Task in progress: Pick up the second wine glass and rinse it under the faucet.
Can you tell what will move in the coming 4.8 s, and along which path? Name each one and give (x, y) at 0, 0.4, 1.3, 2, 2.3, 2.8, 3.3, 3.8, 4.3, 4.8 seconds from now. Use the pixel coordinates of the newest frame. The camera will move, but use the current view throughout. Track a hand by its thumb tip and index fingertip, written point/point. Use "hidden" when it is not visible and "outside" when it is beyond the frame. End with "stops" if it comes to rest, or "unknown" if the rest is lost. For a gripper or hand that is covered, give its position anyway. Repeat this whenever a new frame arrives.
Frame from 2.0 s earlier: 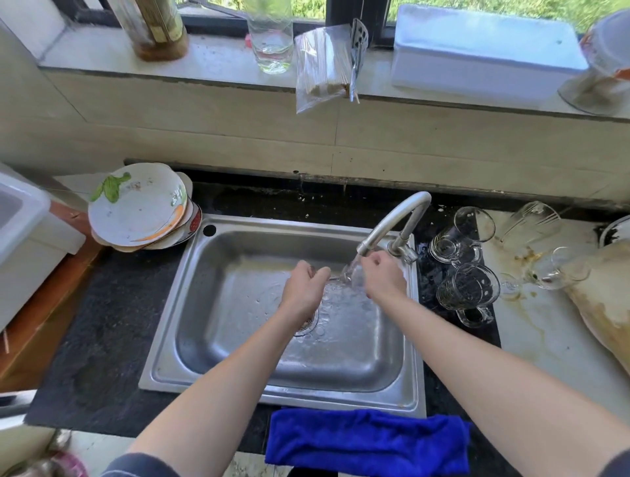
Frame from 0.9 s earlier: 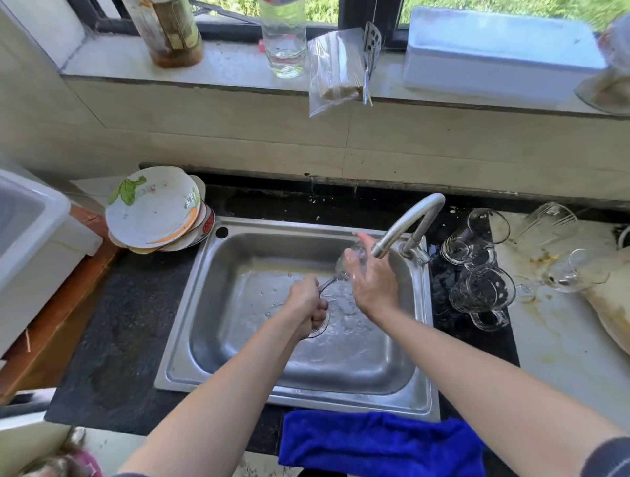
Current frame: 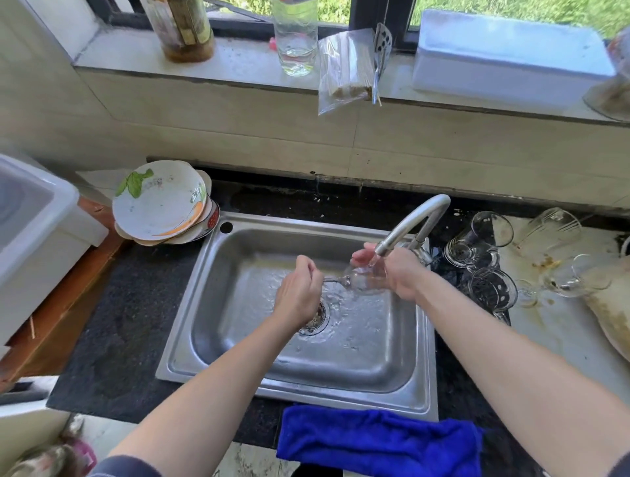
clear stemmed wine glass: (352, 280) (353, 292) (391, 282) (392, 289) (390, 290) (386, 291) (392, 289) (368, 272) (351, 281) (496, 318)
left hand: (314, 267)/(313, 273) (322, 267)/(320, 275) (369, 258)/(365, 260) (381, 263)/(384, 251) (395, 264)/(391, 263) (373, 263)/(383, 257) (387, 270)/(385, 264) (326, 235)/(330, 240) (292, 271)/(299, 277) (414, 295)/(411, 300)
right hand: (362, 250)/(351, 261) (342, 277)/(344, 290) (384, 296)/(396, 265) (406, 284)/(394, 297) (400, 285)/(387, 302) (379, 314)/(383, 295) (375, 300)/(389, 294) (357, 258)/(357, 280) (352, 261)/(348, 265) (498, 294)/(486, 309)

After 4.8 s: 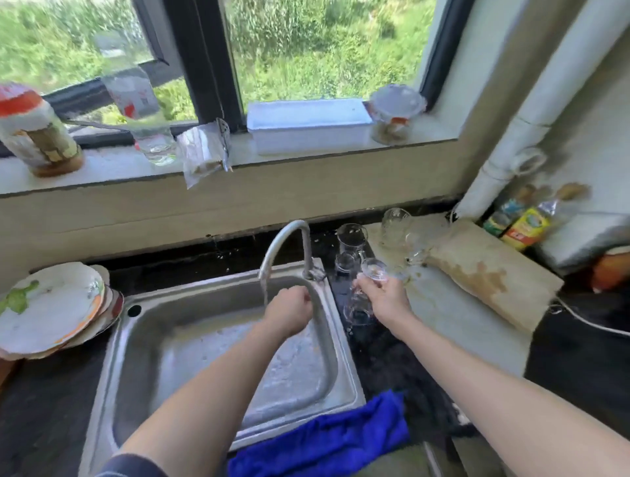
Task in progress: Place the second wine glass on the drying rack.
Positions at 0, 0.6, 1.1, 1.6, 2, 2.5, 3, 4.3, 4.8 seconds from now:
clear stemmed wine glass: (363, 295) outside outside hidden hidden hidden hidden hidden hidden
left hand: (305, 301)/(306, 307) outside outside unknown
right hand: (357, 277)/(356, 292) outside outside unknown

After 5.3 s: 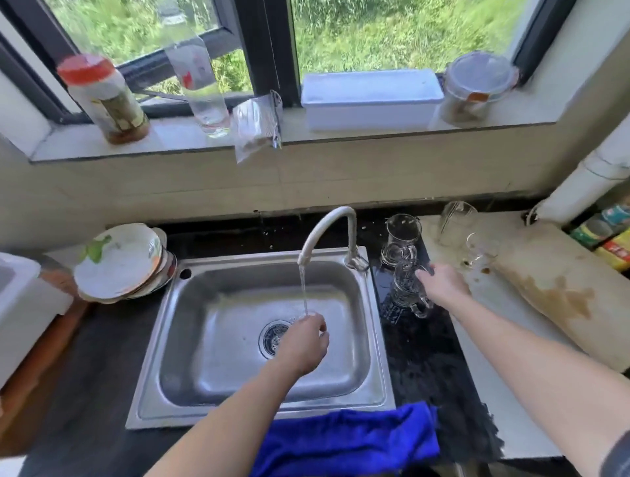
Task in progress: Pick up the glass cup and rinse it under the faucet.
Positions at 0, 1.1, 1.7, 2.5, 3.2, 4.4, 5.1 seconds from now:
patterned glass mug with handle: (411, 285) (289, 323) (297, 316) (292, 312) (296, 314) (298, 288) (286, 283)
left hand: (323, 329)/(322, 328) (274, 316)/(289, 321) (275, 307)/(289, 310) (276, 306)/(292, 312) (284, 308)/(299, 311) (283, 272)/(289, 282) (285, 276)/(266, 265)
right hand: (418, 269)/(428, 265) (303, 302)/(305, 296) (318, 309)/(319, 312) (312, 301)/(315, 305) (317, 302)/(319, 306) (307, 271)/(303, 274) (302, 269)/(305, 281)

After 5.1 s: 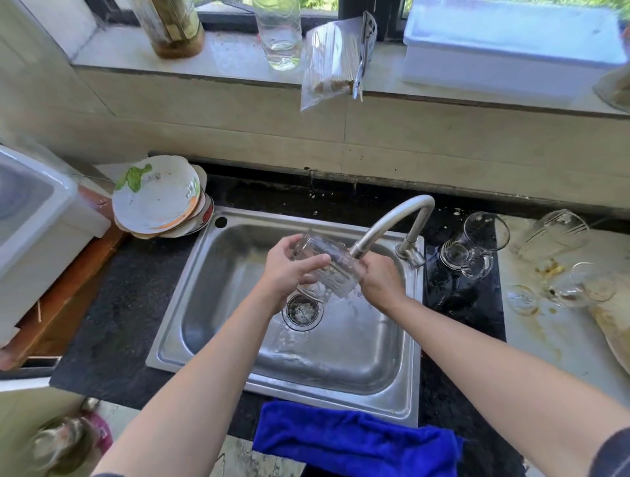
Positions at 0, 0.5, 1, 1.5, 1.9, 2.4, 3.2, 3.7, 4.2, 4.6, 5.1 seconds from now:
patterned glass mug with handle: (328, 266) (345, 271) (334, 269) (331, 271) (330, 277) (330, 271) (325, 263) (320, 284) (317, 274) (318, 285) (332, 284)
left hand: (330, 261)/(310, 240) (319, 303)/(329, 288) (321, 244)/(332, 255) (328, 243)/(333, 257) (334, 252)/(331, 271) (322, 259)/(331, 258) (316, 256)/(332, 260) (320, 271)/(325, 283) (301, 264)/(323, 267) (317, 272)/(330, 279) (328, 275)/(338, 290)
right hand: (350, 255)/(352, 271) (358, 256)/(370, 276) (360, 257)/(358, 252) (355, 288)/(330, 264) (357, 293)/(337, 284) (330, 290)/(337, 286) (317, 285)/(326, 285) (354, 303)/(332, 296) (312, 292)/(321, 295) (331, 312)/(326, 297) (324, 303)/(327, 308)

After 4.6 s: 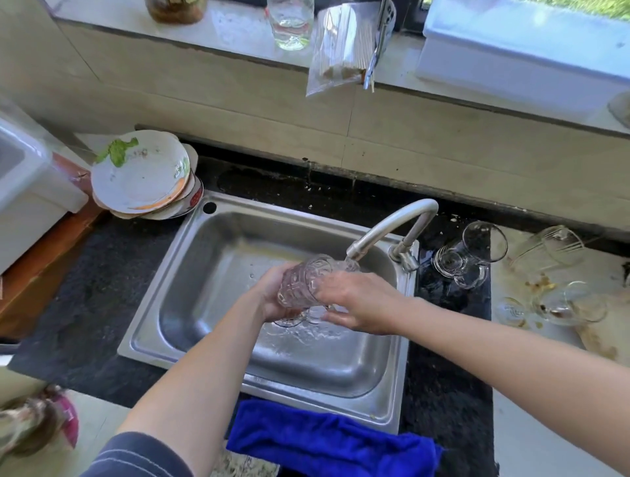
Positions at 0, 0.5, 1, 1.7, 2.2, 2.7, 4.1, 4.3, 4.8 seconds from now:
patterned glass mug with handle: (309, 283) (323, 284) (332, 283) (348, 281) (354, 273) (357, 277) (337, 272) (336, 271) (330, 269)
left hand: (309, 270)/(322, 278) (320, 273)/(329, 291) (331, 254)/(310, 255) (326, 253)/(326, 266) (339, 264)/(346, 273) (338, 262)/(342, 272) (308, 272)/(300, 264) (324, 283)/(326, 274) (315, 271)/(319, 285)
right hand: (320, 314)/(317, 297) (314, 304)/(317, 309) (349, 257)/(333, 271) (360, 266)/(347, 283) (367, 248)/(360, 254) (361, 242)/(371, 234) (339, 240)/(337, 254) (327, 243)/(329, 253) (329, 244)/(331, 248)

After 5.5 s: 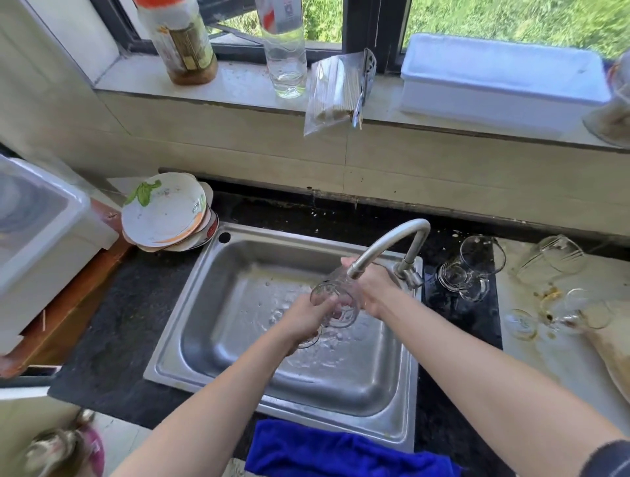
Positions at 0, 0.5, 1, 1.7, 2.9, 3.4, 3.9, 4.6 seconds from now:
left hand: (338, 298)/(346, 308) (326, 295)/(328, 312) (324, 295)/(332, 313) (319, 305)/(323, 305) (308, 302)/(314, 312) (312, 306)/(318, 315) (308, 316)/(307, 312) (314, 285)/(313, 297)
right hand: (340, 260)/(335, 267) (344, 266)/(339, 268) (360, 256)/(352, 272) (351, 271)/(348, 265) (337, 258)/(334, 265) (348, 257)/(344, 264) (363, 267)/(357, 284) (352, 263)/(341, 278)

